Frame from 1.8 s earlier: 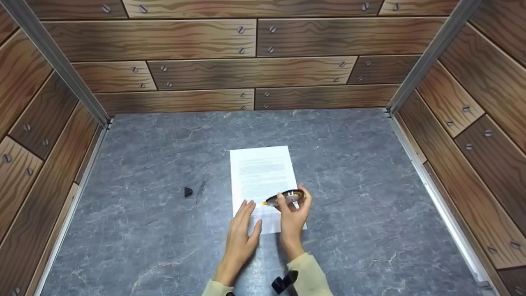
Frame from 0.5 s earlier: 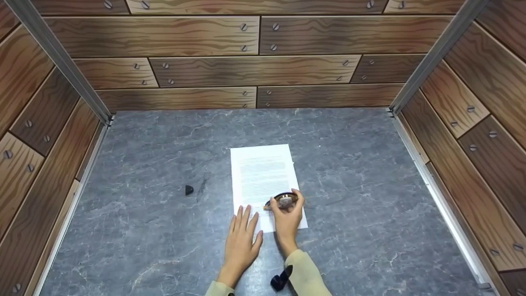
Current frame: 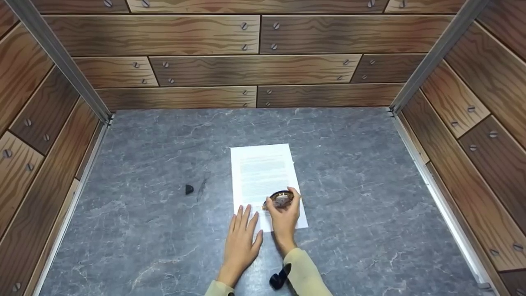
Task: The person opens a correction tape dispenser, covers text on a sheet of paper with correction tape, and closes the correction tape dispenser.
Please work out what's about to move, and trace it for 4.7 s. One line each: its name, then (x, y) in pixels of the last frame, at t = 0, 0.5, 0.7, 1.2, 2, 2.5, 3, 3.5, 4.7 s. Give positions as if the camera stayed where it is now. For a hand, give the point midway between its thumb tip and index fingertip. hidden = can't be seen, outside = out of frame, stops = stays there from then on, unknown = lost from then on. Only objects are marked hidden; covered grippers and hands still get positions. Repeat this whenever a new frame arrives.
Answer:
black and yellow correction tape dispenser: (280, 199) (280, 198) (279, 198) (279, 198) (287, 197) (282, 197) (293, 186) (295, 187) (292, 195)
small black dispenser cap: (189, 189) (189, 189) (189, 189) (189, 189) (189, 189) (189, 189) (189, 189) (189, 189) (209, 184)
left hand: (267, 224) (267, 223) (267, 224) (267, 223) (267, 224) (267, 223) (265, 221) (224, 201) (223, 185)
right hand: (286, 196) (285, 195) (283, 195) (284, 195) (291, 195) (286, 194) (298, 182) (308, 182) (305, 195)

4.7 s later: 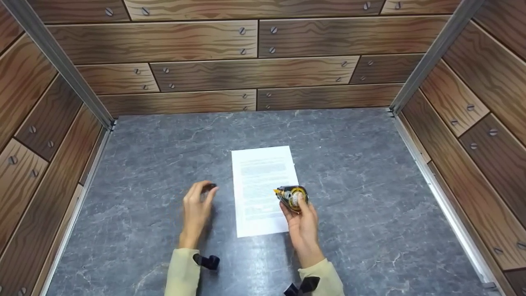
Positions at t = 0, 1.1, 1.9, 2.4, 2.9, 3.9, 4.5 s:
black and yellow correction tape dispenser: (293, 197) (280, 207) (280, 204) (277, 203) (288, 184) (310, 160) (311, 162)
small black dispenser cap: (210, 187) (261, 192) (266, 187) (264, 182) (276, 164) (303, 147) (306, 149)
left hand: (224, 188) (266, 191) (273, 187) (270, 182) (264, 201) (269, 235) (268, 234)
right hand: (305, 196) (293, 205) (293, 203) (284, 205) (295, 188) (316, 165) (315, 165)

